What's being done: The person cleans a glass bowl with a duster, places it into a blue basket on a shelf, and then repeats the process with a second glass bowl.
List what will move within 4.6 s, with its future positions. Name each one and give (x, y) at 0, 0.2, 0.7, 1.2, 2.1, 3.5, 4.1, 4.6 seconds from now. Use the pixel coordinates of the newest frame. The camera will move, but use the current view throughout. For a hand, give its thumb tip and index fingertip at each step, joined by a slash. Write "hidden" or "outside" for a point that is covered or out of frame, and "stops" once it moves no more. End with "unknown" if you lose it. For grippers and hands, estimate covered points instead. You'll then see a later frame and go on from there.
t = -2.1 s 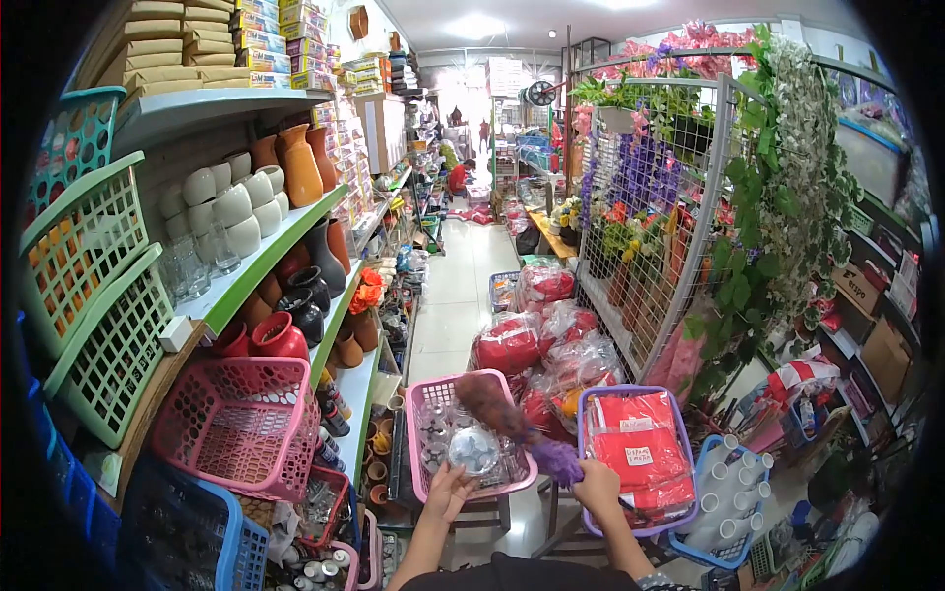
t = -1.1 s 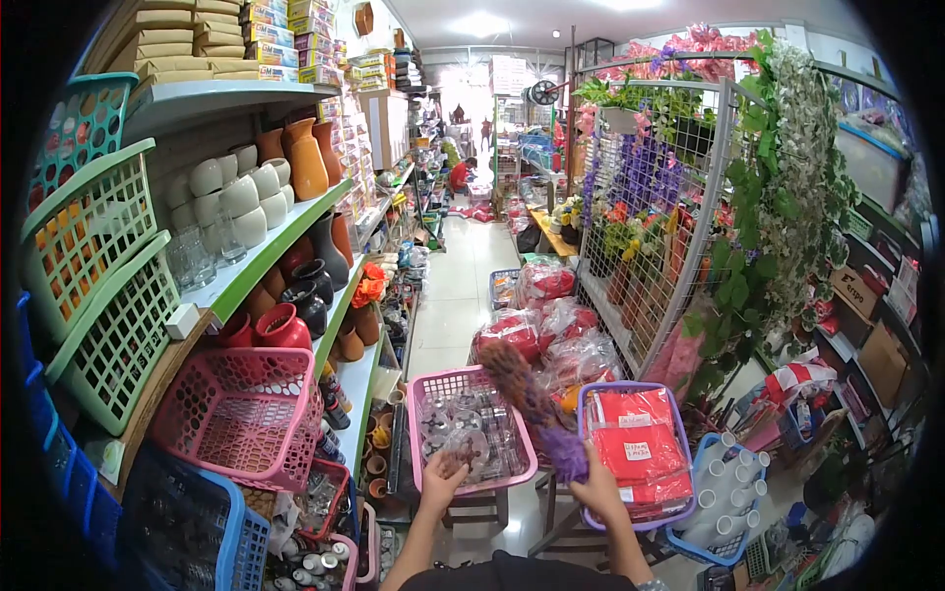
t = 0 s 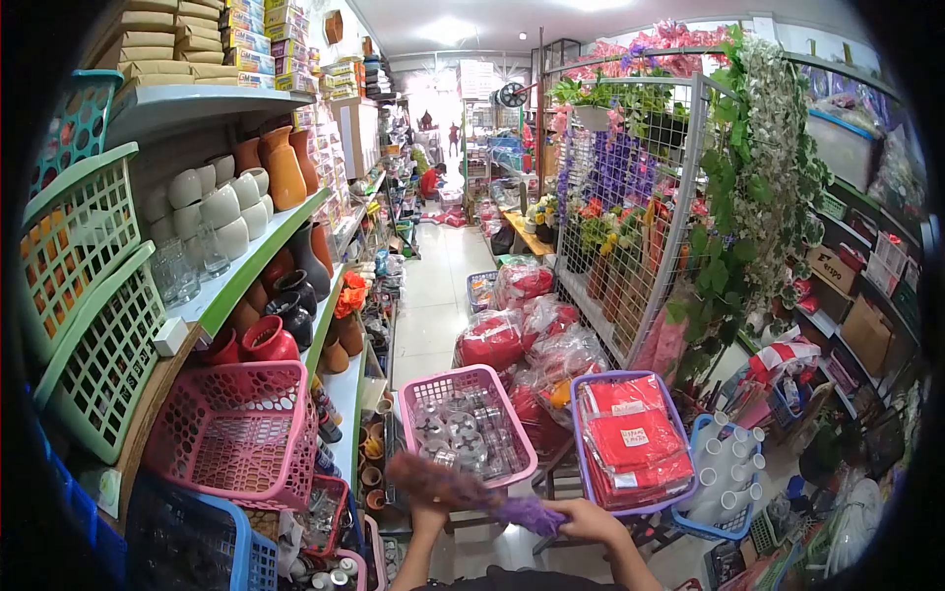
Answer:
brown and purple duster: (490, 501) (517, 475) (520, 495) (583, 487) (615, 537) (511, 420) (470, 434) (475, 426)
clear glass bowl: (431, 491) (449, 477) (458, 487) (504, 488) (563, 538) (481, 450) (451, 414) (496, 463)
left hand: (454, 494)/(445, 483) (463, 492)/(452, 481) (479, 491)/(469, 476) (520, 503)/(505, 487) (541, 530)/(559, 513) (470, 458)/(483, 452) (445, 425)/(443, 418) (484, 475)/(484, 463)
right hand: (560, 523)/(541, 500) (571, 516)/(558, 489) (588, 529)/(569, 503) (640, 529)/(625, 503) (671, 559)/(659, 539) (551, 469)/(546, 444) (484, 451)/(481, 427) (521, 444)/(509, 448)

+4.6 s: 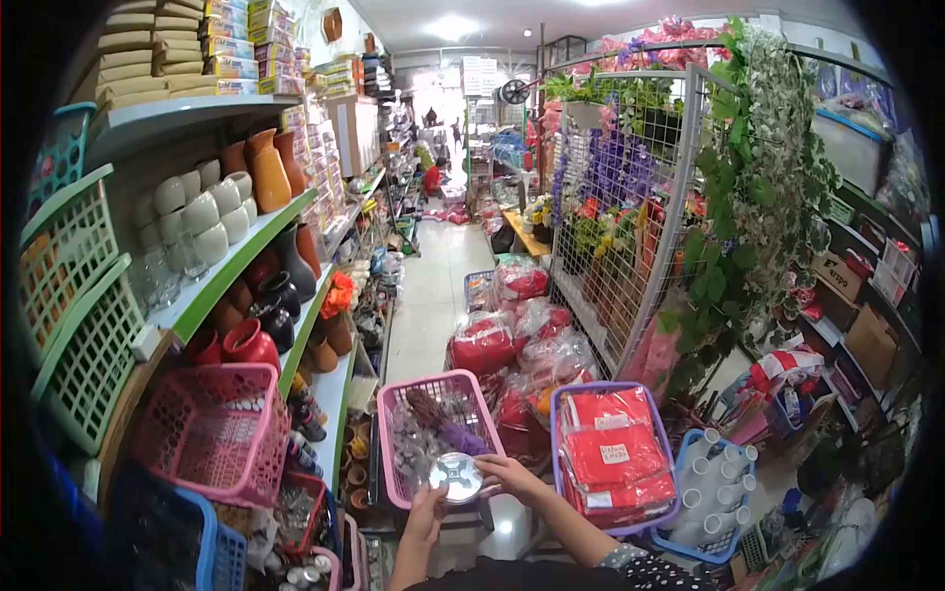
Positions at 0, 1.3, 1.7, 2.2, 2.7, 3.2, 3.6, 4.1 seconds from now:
clear glass bowl: (455, 477) hidden (144, 560) (161, 540) hidden hidden hidden hidden
right hand: (480, 460)/(471, 462) outside (167, 578)/(137, 534) (173, 546)/(142, 523) (195, 581)/(159, 558) (391, 527)/(388, 521) (470, 465)/(484, 450) (488, 455)/(499, 442)

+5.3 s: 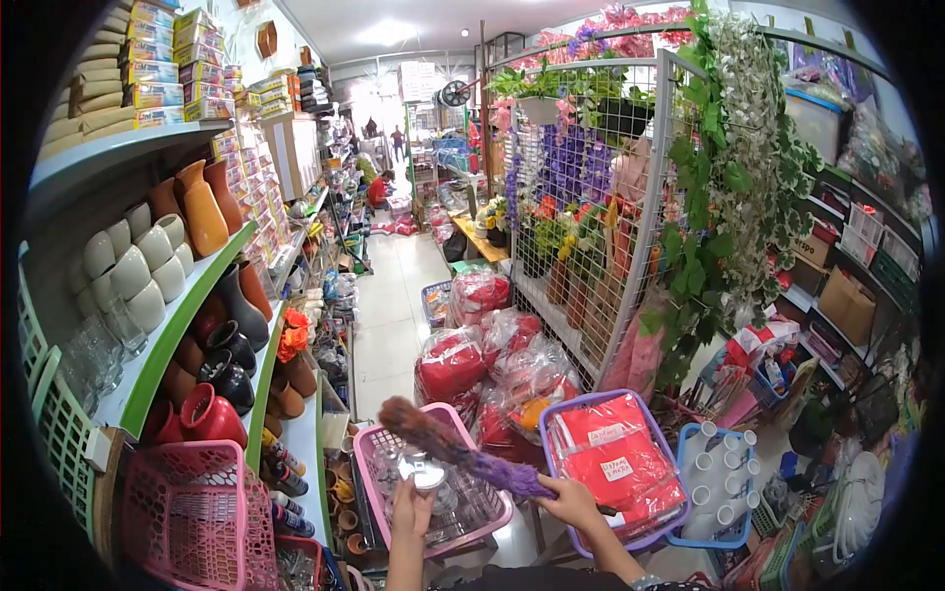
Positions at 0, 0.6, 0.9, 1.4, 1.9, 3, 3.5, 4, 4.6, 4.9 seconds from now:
brown and purple duster: (475, 460) (488, 453) (484, 455) (495, 442) (472, 490) (484, 444) (462, 445) (440, 459) (496, 425) (476, 415)
clear glass bowl: (422, 468) (434, 464) (433, 463) (428, 468) (421, 475) (430, 464) (411, 453) (412, 461) (429, 473) (474, 497)
left hand: (409, 479)/(410, 467) (418, 477)/(419, 463) (422, 474)/(423, 460) (437, 475)/(431, 462) (437, 474)/(428, 466) (440, 477)/(431, 460) (389, 453)/(398, 438) (397, 464)/(407, 451) (434, 484)/(434, 471) (467, 525)/(476, 497)
right hand: (532, 503)/(533, 479) (540, 502)/(542, 480) (546, 499)/(550, 476) (547, 495)/(551, 473) (547, 509)/(543, 486) (542, 490)/(544, 469) (515, 502)/(517, 480) (505, 500)/(506, 483) (510, 469)/(506, 470) (492, 468)/(490, 471)

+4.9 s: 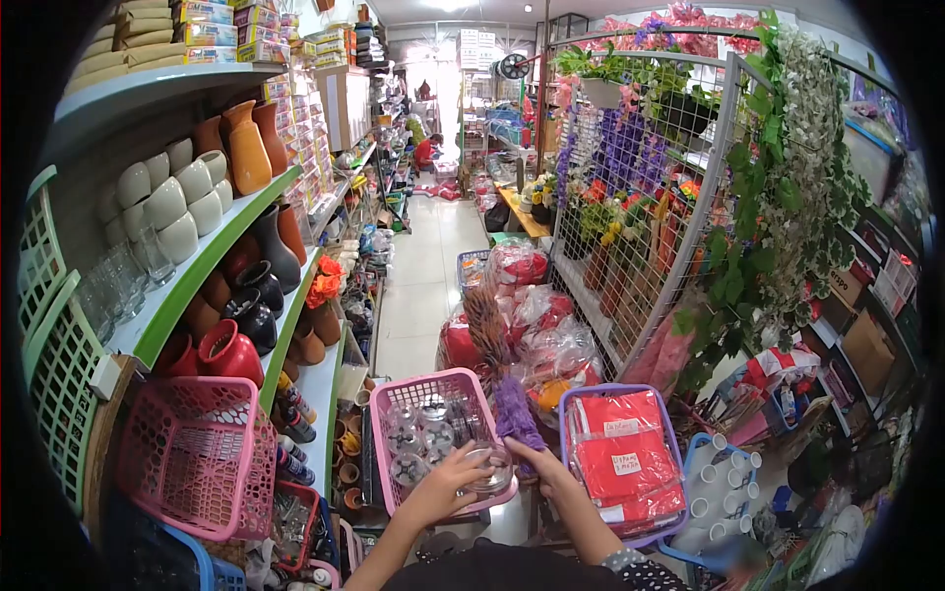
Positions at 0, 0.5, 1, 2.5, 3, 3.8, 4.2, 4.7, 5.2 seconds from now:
brown and purple duster: (505, 384) (497, 377) (467, 449) (448, 444) (432, 430) (440, 473) stops
clear glass bowl: (487, 468) (470, 454) (425, 451) (399, 460) (369, 472) outside hidden (162, 583) outside
left hand: (475, 495)/(490, 468) (467, 476)/(464, 447) (426, 461)/(416, 433) (401, 482)/(392, 454) (375, 496)/(363, 466) outside unknown
right hand: (511, 441)/(507, 444) (494, 453)/(502, 439) (525, 473)/(534, 472) (483, 481)/(491, 466) (445, 466)/(451, 448) outside unknown

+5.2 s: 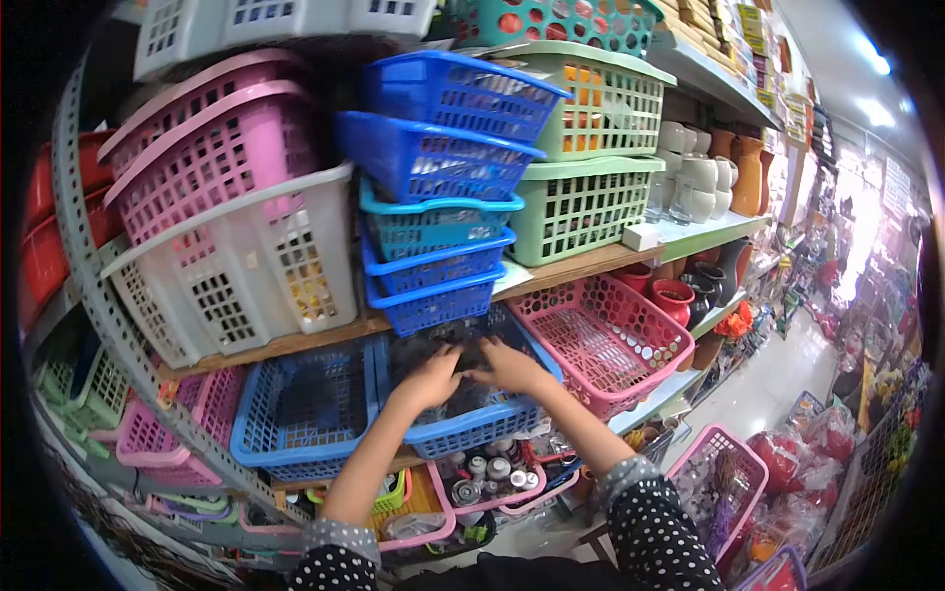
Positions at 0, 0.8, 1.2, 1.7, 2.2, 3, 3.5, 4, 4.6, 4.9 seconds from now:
brown and purple duster: (723, 504) (738, 482) (723, 501) (744, 524) (742, 488) (772, 483) (774, 500) (736, 521) (721, 503) (709, 511)
clear glass bowl: hidden hidden hidden (704, 465) (704, 460) (743, 457) (739, 472) (724, 491) (660, 527) (656, 550)
left hand: (461, 380)/(459, 351) (691, 486)/(699, 474) (709, 502)/(714, 493) (705, 484)/(704, 461) (700, 484)/(701, 456) (739, 433)/(756, 449) (734, 450)/(751, 461) (724, 480)/(732, 489) (667, 504)/(682, 507) (652, 568)/(688, 522)
right hand: (469, 381)/(478, 343) (720, 509)/(729, 504) (706, 547)/(725, 540) (725, 563)/(726, 564) (732, 536)/(739, 532) (768, 535)/(768, 535) (759, 554)/(764, 551) (735, 574)/(741, 569) (691, 553)/(680, 556) (677, 550)/(661, 552)

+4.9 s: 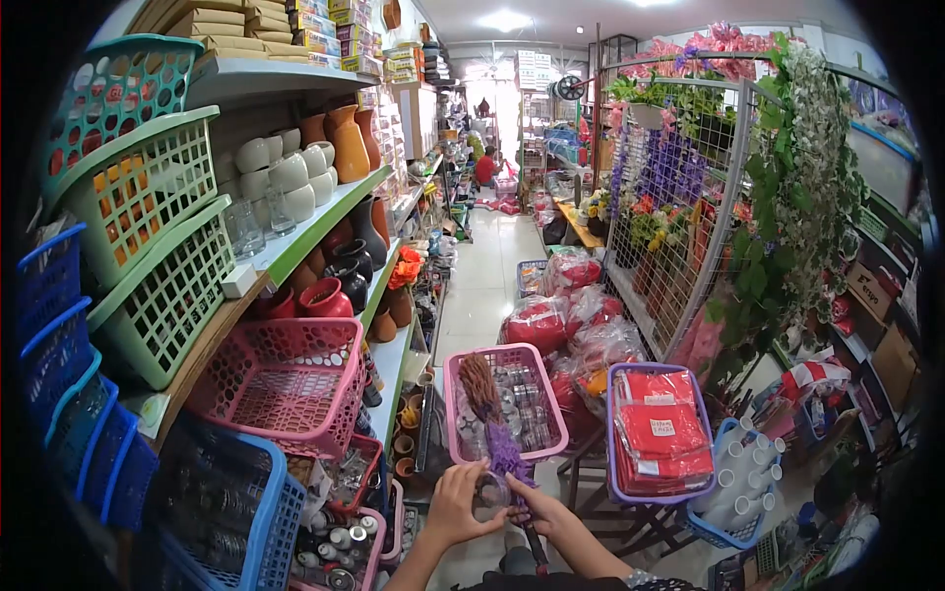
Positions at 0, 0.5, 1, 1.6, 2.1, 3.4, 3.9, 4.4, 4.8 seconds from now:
brown and purple duster: (496, 431) (545, 413) (480, 497) (492, 503) (500, 491) (529, 491) (540, 475) (540, 471) (531, 471)
clear glass bowl: (490, 495) (504, 493) (462, 484) (460, 482) (452, 488) (476, 475) (479, 473) (471, 468) (469, 458)
left hand: (503, 509)/(483, 460) (514, 518)/(471, 468) (433, 496)/(446, 480) (424, 497)/(443, 477) (427, 496)/(446, 477) (491, 485)/(485, 469) (492, 484)/(488, 471) (485, 485)/(477, 462) (460, 471)/(462, 441)
right hand: (509, 477)/(501, 487) (531, 485)/(530, 489) (550, 524)/(551, 498) (559, 533)/(560, 518) (558, 534)/(561, 517) (581, 537)/(587, 521) (583, 531)/(592, 518) (586, 524)/(593, 513) (573, 519)/(577, 508)

